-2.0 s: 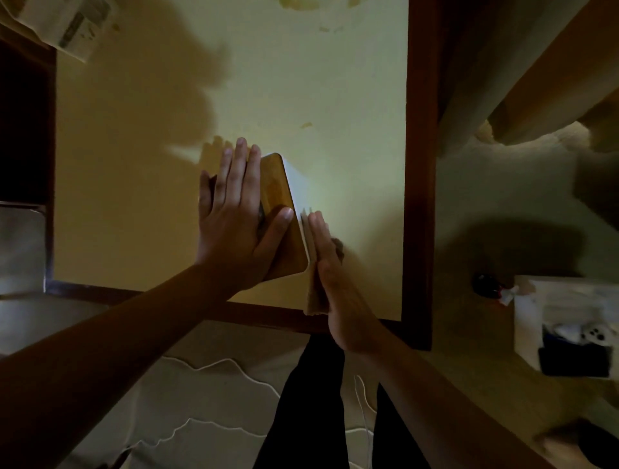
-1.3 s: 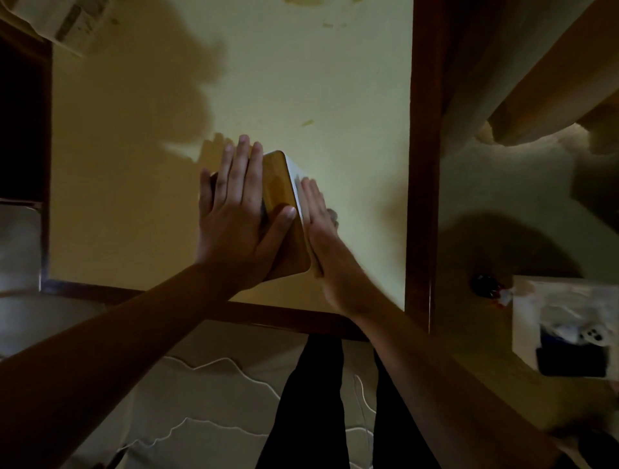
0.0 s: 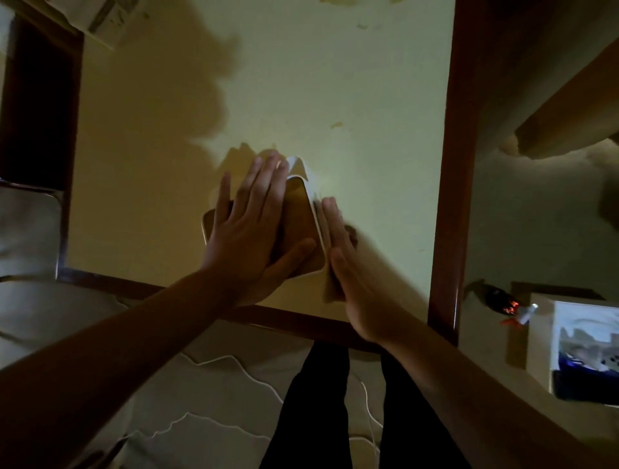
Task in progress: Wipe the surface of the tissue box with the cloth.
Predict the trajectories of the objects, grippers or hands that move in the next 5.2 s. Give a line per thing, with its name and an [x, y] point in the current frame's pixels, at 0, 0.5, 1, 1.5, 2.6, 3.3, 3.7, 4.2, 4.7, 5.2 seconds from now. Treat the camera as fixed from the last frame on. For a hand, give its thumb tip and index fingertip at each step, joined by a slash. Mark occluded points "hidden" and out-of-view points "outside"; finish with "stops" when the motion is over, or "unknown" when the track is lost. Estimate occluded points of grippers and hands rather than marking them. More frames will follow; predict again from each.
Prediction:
brown folded cloth: [331, 253] [307, 158] [331, 248] [311, 170] [309, 164] [330, 244] [302, 158] [332, 271] [311, 170] [326, 212]
right hand: [334, 246]/[326, 202] [310, 146]/[303, 114] [337, 245]/[325, 209] [307, 169]/[306, 135] [302, 167]/[305, 129] [330, 238]/[320, 202] [297, 146]/[295, 114] [335, 265]/[329, 223] [310, 172]/[307, 141] [319, 209]/[313, 173]

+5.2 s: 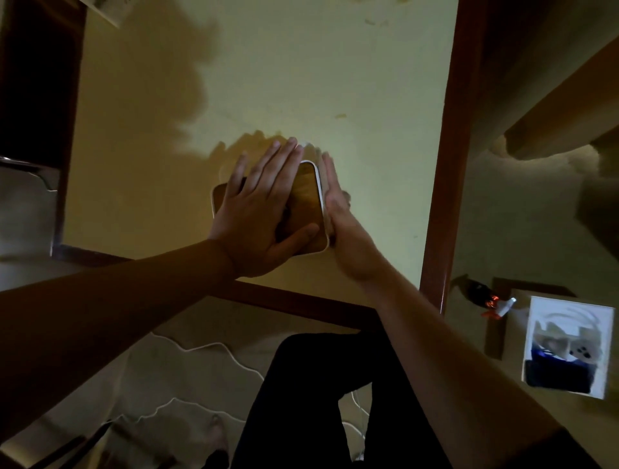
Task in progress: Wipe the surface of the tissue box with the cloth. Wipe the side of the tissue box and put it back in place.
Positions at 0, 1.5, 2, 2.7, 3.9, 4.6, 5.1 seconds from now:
white tissue box with wooden lid: [279, 211] [256, 235] [194, 244] [208, 234] [105, 218] [132, 214] [142, 211]
brown folded cloth: [328, 197] [395, 184] [373, 237] [373, 237] [373, 237] [354, 241] [295, 239]
left hand: [316, 220]/[295, 148] [258, 293]/[306, 193] [227, 248]/[206, 152] [234, 229]/[212, 168] [79, 198]/[68, 149] [134, 198]/[140, 149] [142, 197]/[143, 152]
right hand: [323, 192]/[319, 158] [368, 218]/[373, 210] [291, 241]/[296, 240] [259, 251]/[273, 206] [131, 222]/[146, 163] [299, 267]/[327, 245] [271, 241]/[275, 234]

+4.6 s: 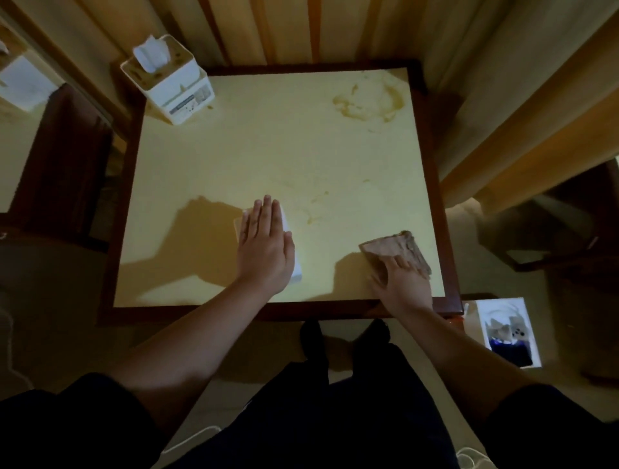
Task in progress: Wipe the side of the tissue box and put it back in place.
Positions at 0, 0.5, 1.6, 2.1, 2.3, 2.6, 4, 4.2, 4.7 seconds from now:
white tissue box with wooden lid: [271, 246] [277, 244] [285, 239] stops
brown folded cloth: [396, 255] [363, 257] [293, 256] [295, 250] [296, 247] [297, 244] [293, 251] [294, 259] [281, 224]
right hand: [370, 276]/[381, 260] [356, 257]/[355, 254] [299, 258]/[296, 234] unknown

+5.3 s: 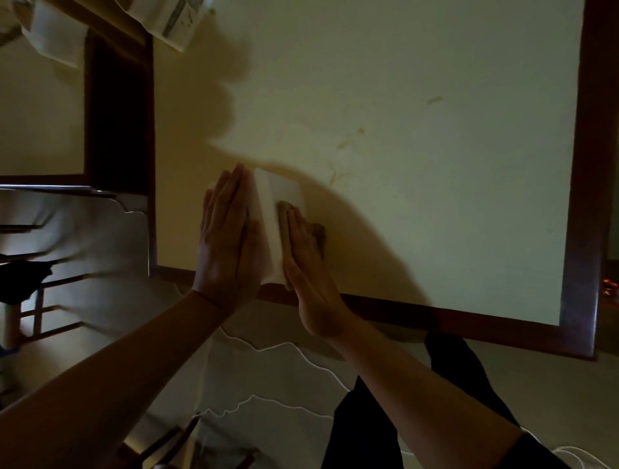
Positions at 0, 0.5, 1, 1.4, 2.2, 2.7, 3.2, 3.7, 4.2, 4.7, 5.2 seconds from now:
white tissue box with wooden lid: [264, 226] [261, 225] [266, 221] [259, 223] [267, 221] [267, 220] [273, 218] [277, 215] [291, 220] [282, 226] [313, 206]
brown folded cloth: [289, 244] [268, 197] [285, 226] [267, 233] [280, 241] [268, 223] [267, 283] [533, 217] [454, 281] [378, 294] [378, 294]
left hand: [252, 216]/[241, 174] [252, 216]/[242, 176] [252, 217]/[239, 175] [249, 215]/[241, 175] [249, 217]/[242, 176] [241, 214]/[242, 180] [247, 217]/[241, 176] [250, 222]/[244, 177] [265, 224]/[244, 169] [209, 233]/[202, 192] [256, 215]/[244, 154]
right hand: [289, 254]/[291, 213] [273, 204]/[272, 168] [291, 226]/[293, 191] [276, 240]/[272, 201] [288, 247]/[289, 211] [279, 218]/[279, 184] [287, 285]/[283, 240] [523, 217]/[501, 171] [382, 268]/[387, 250] [190, 259]/[234, 224] [255, 237]/[295, 227]

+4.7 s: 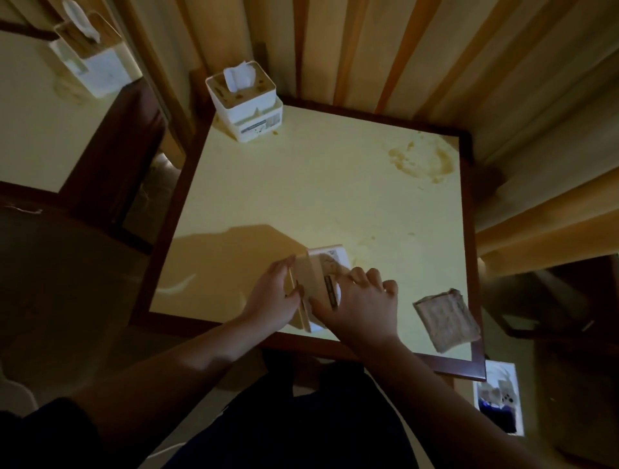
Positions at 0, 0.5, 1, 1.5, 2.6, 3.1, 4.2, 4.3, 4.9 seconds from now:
white tissue box with wooden lid: [317, 288] [352, 277] [298, 278] [273, 278] [273, 287] stops
brown folded cloth: [447, 320] [447, 320] [447, 320] [468, 311] [473, 267] [425, 201] [407, 120] [427, 124] [444, 172]
left hand: [302, 282]/[295, 251] [347, 274]/[347, 236] [325, 279]/[329, 244] [338, 284]/[341, 250] [419, 263]/[419, 263] [386, 192]/[387, 188] [352, 157]/[345, 138] stops
right hand: [312, 296]/[335, 277] [359, 288]/[376, 286] [323, 296]/[333, 286] [396, 308]/[389, 299] [445, 263]/[447, 261] [389, 229]/[397, 209] [387, 135]/[395, 119] [408, 138]/[417, 122] [428, 193]/[440, 175]

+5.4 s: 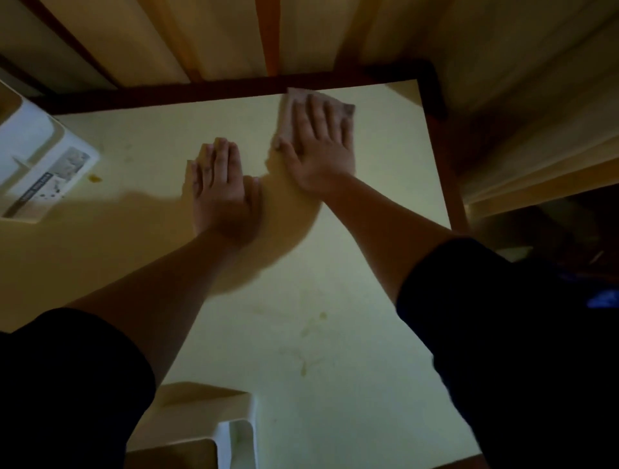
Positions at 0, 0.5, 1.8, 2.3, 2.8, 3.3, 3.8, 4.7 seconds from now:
white tissue box with wooden lid: [193, 435] [193, 435] [193, 435] [193, 435] [193, 435] [193, 435] [218, 424] [269, 409]
brown folded cloth: [317, 124] [410, 102] [445, 229] [363, 252] [322, 299] [382, 412] [387, 403] [387, 403]
left hand: [252, 178]/[228, 144] [251, 179]/[229, 144] [269, 181]/[233, 141] [268, 182]/[233, 142] [267, 183]/[233, 150] [242, 396]/[239, 376] outside outside/[151, 467]
right hand: [284, 138]/[304, 102] [379, 102]/[410, 85] [419, 237]/[451, 211] [344, 274]/[350, 230] [306, 320]/[308, 273] [360, 430]/[360, 372] outside/[180, 428] outside/[262, 406]

